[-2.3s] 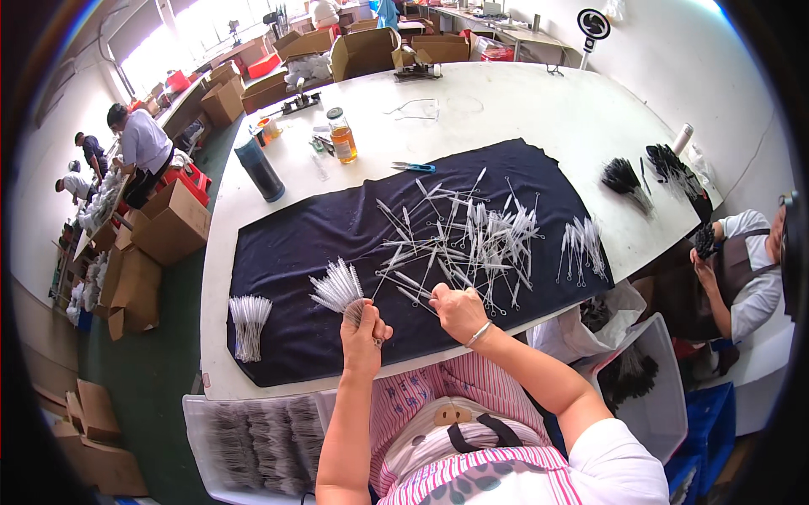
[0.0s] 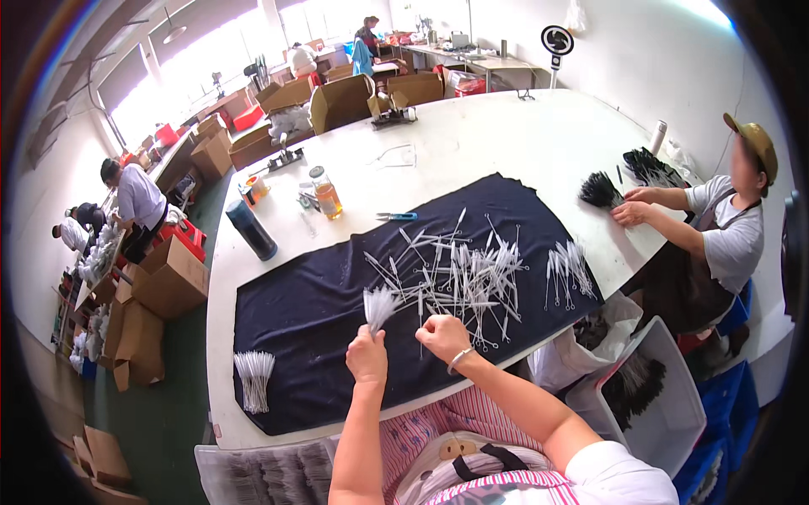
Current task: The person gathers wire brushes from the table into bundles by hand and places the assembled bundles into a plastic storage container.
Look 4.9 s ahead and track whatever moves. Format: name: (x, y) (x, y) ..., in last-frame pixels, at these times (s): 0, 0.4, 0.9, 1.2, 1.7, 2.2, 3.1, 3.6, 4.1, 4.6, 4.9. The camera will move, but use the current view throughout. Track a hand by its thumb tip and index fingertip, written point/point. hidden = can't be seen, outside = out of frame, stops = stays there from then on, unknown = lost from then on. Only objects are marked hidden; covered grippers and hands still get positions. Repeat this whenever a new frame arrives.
large bundle of white wire brushes: (377, 313) (384, 319) (334, 333) (324, 335) (355, 364) (386, 333) (331, 350) (351, 312) (390, 342) (363, 322) (351, 323)
small bunch of white wire brushes: (386, 271) (386, 271) (386, 262) (379, 259) (376, 326) (407, 333) hidden hidden hidden hidden hidden
small bunch of white wire brushes: hidden hidden hidden hidden hidden hidden (389, 315) (390, 267) (403, 330) hidden hidden
left hand: (382, 334)/(371, 336) (388, 338)/(376, 341) (353, 337)/(359, 344) (349, 336)/(353, 340) (368, 365)/(379, 368) (390, 355)/(379, 352) (348, 351)/(353, 352) (375, 313)/(374, 311) (415, 361)/(416, 357) (389, 331)/(390, 326) (384, 326)/(380, 322)
right hand: (421, 327)/(426, 328) (404, 286)/(408, 282) (397, 276)/(406, 268) (384, 277)/(386, 280) (395, 337)/(397, 343) (424, 334)/(412, 330) (409, 303)/(404, 301) (386, 279)/(383, 290) (404, 346)/(406, 332) (407, 250)/(426, 249) (412, 247)/(416, 246)

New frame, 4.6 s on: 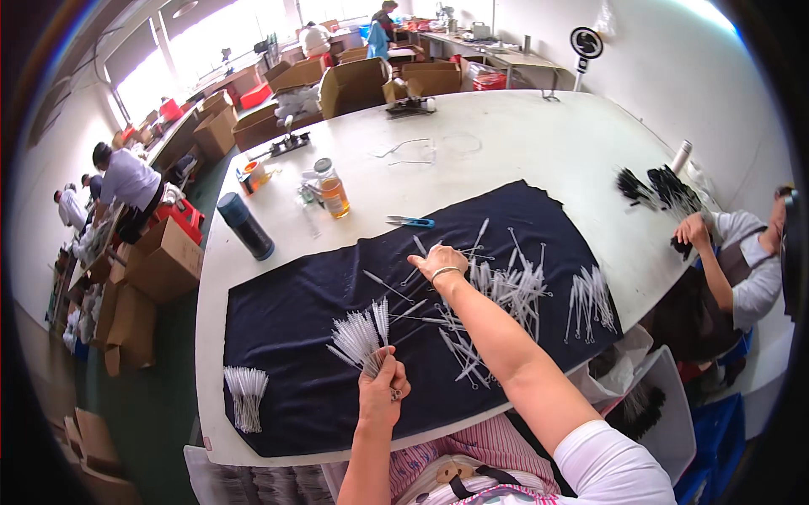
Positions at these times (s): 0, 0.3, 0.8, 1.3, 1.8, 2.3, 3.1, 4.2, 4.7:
large bundle of white wire brushes: (363, 345) (349, 344) (352, 359) (366, 368) (385, 387) (388, 378) hidden (363, 395) (370, 391)
small bunch of white wire brushes: (425, 247) (417, 244) (384, 280) (395, 304) (398, 417) hidden hidden hidden hidden
small bunch of white wire brushes: hidden hidden hidden hidden (457, 248) (457, 248) (457, 248) (488, 232) (459, 244)
left hand: (391, 356)/(392, 350) (386, 349)/(381, 343) (374, 362)/(380, 362) (390, 370)/(400, 368) (383, 398)/(398, 402) (412, 383)/(417, 375) (369, 373)/(376, 361) (383, 405)/(380, 407) (390, 402)/(388, 399)
right hand: (413, 259)/(432, 259) (418, 255)/(422, 253) (399, 287)/(402, 284) (416, 303)/(415, 300) (407, 408)/(391, 402) (406, 390)/(424, 376) (335, 402)/(371, 397) (486, 233)/(492, 237) (462, 265)/(478, 236)

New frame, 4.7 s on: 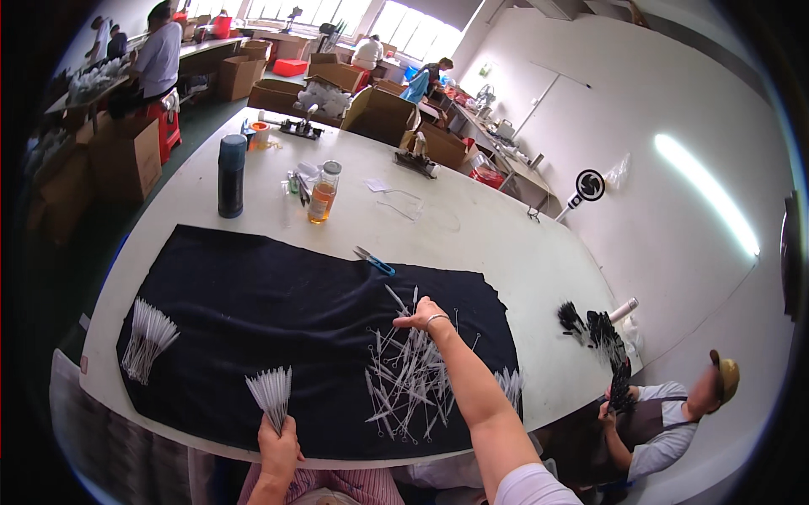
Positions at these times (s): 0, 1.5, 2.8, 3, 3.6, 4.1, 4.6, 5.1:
large bundle of white wire brushes: (273, 400) (288, 357) (311, 423) (315, 430) (328, 448) (277, 399) (283, 413) (293, 399)
small bunch of white wire brushes: (404, 303) (357, 330) hidden hidden hidden hidden hidden hidden
small bunch of white wire brushes: hidden hidden hidden hidden (362, 347) (355, 340) (347, 378) (332, 430)
left hand: (290, 419)/(288, 416) (314, 380)/(313, 371) (290, 413)/(307, 403) (288, 402)/(305, 396) (349, 465)/(355, 457) (306, 423)/(306, 416) (305, 411)/(312, 411) (307, 405)/(315, 414)
right hand: (398, 322)/(422, 304) (353, 346)/(352, 345) (302, 494)/(320, 424) (263, 420)/(286, 380) (350, 377)/(369, 365) (359, 354)/(363, 353) (368, 372)/(362, 375) (331, 437)/(339, 435)

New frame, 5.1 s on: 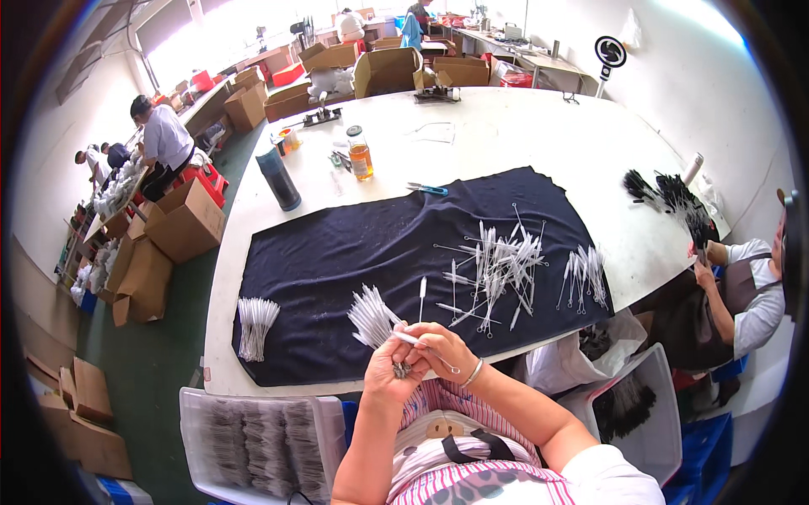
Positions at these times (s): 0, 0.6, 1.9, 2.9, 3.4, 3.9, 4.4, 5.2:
large bundle of white wire brushes: (379, 323) (389, 318) (386, 317) (364, 337) (362, 322) (374, 318) (389, 334) (402, 353)
small bunch of white wire brushes: (415, 338) (417, 333) (420, 270) hidden hidden hidden hidden hidden
white wire brush: hidden hidden hidden (449, 277) (436, 251) (434, 251) hidden hidden
left hand: (393, 326)/(401, 331) (400, 324)/(409, 334) (403, 333)/(411, 336) (396, 352)/(395, 346) (397, 333)/(395, 328) (405, 331)/(407, 324) (418, 320)/(428, 312) (430, 341)/(441, 333)
right hand: (418, 347)/(420, 341) (430, 337)/(431, 328) (438, 299)/(433, 296) (442, 301)/(455, 293) (434, 280)/(437, 278) (424, 287)/(425, 291) (406, 347)/(407, 312) (401, 363)/(401, 342)

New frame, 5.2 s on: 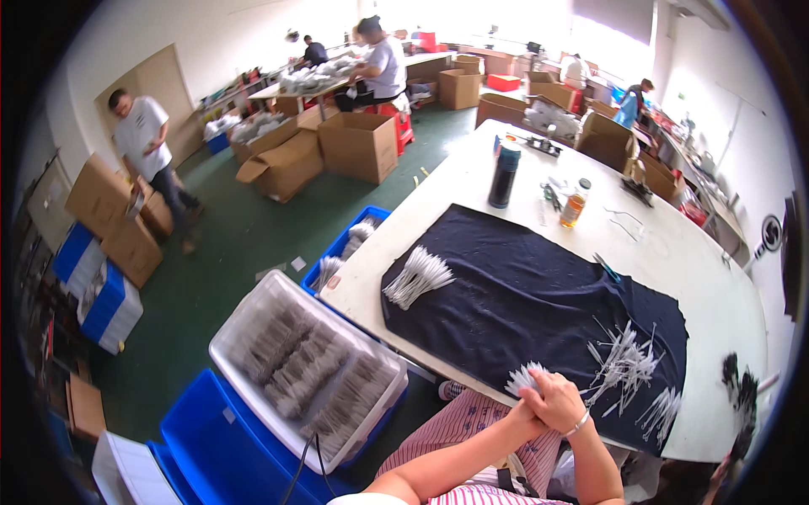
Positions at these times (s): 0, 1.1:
large bundle of white wire brushes: (528, 383) (415, 267)
left hand: (553, 388)/(564, 387) (418, 290)/(394, 266)
right hand: (528, 390)/(535, 373) (498, 430)/(502, 419)

